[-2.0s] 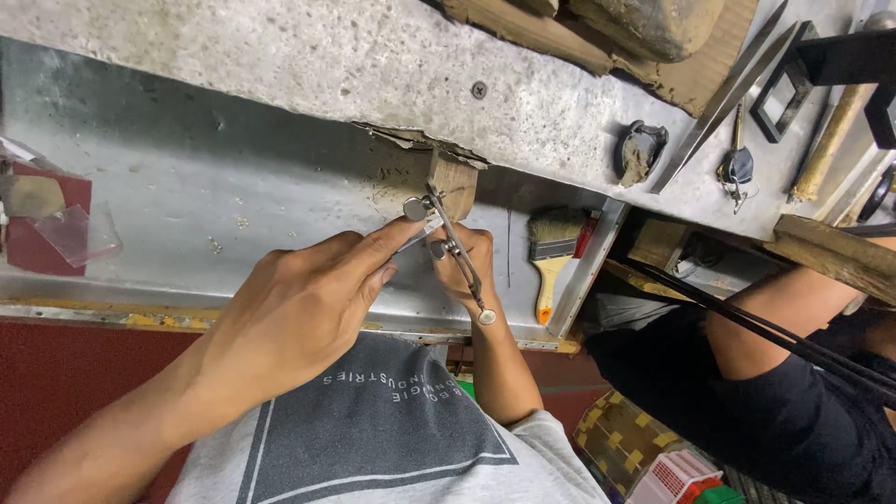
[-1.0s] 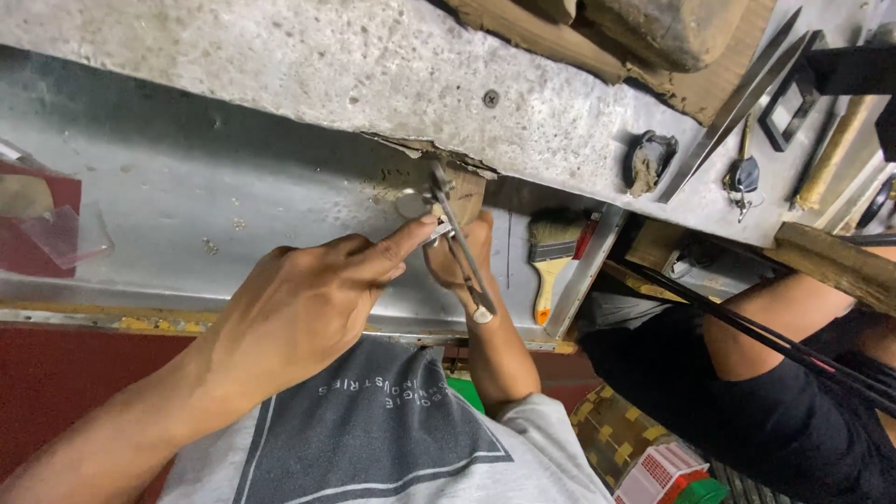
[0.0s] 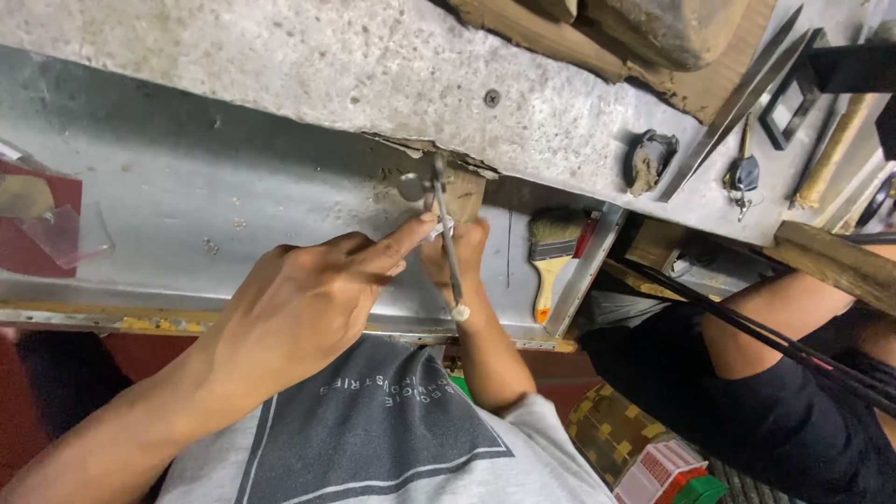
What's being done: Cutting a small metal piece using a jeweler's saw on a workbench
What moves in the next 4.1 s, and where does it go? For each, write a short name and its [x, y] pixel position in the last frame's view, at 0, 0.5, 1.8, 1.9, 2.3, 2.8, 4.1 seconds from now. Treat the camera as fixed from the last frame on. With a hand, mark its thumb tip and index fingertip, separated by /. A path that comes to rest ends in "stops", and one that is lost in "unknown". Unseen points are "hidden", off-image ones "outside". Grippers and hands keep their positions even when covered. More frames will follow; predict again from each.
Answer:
jeweler's saw: [448, 241] [461, 242] [474, 245] [477, 261] [476, 259] stops
right hand: [441, 230]/[448, 239] [435, 230]/[439, 257] [434, 242]/[430, 251] [433, 243]/[430, 252] [436, 244]/[439, 261] [439, 244]/[450, 273] [441, 249]/[448, 272]

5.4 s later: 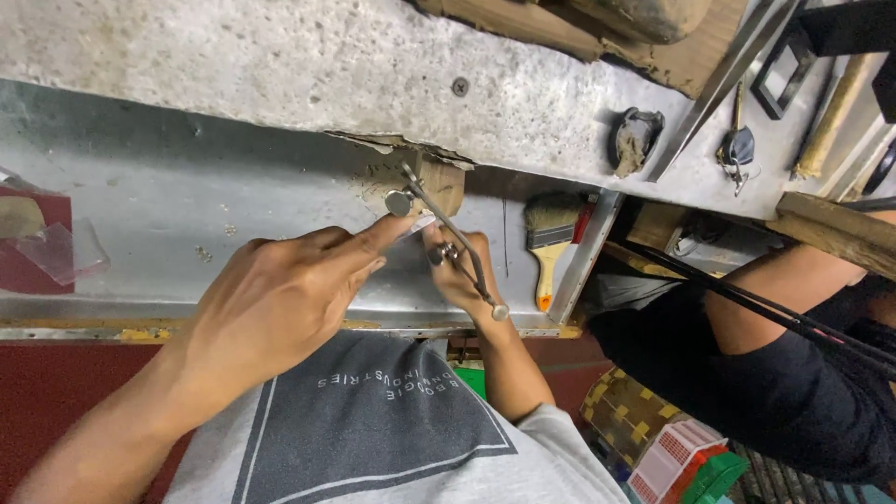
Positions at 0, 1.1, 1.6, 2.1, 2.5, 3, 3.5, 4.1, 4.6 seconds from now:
jeweler's saw: [456, 241] [645, 356] [641, 364] [662, 380] [671, 405] [676, 419] [679, 424] stops
flat metal tweezers: [414, 228] [400, 322] [406, 326] [399, 301] [433, 313] [427, 306] stops
small metal piece: hidden [431, 312] [436, 315] [446, 300] [451, 315] stops
left hand: [363, 273]/[401, 212] [339, 347]/[394, 302] [346, 350]/[403, 306] [342, 334]/[394, 284] [443, 317]/[447, 286] [443, 316]/[440, 279] [440, 315]/[436, 281] stops
right hand: [427, 229]/[448, 260] [439, 306]/[417, 293] [433, 310]/[432, 304] [441, 300]/[446, 291] [443, 312]/[449, 303] [439, 314]/[450, 295] [443, 314]/[449, 303] stops

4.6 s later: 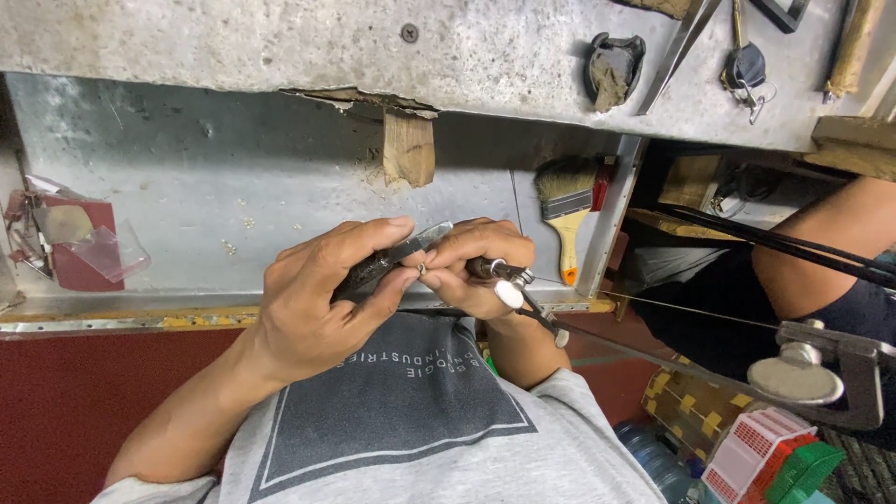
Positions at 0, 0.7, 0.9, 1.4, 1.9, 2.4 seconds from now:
jeweler's saw: [678, 364] [670, 356] stops

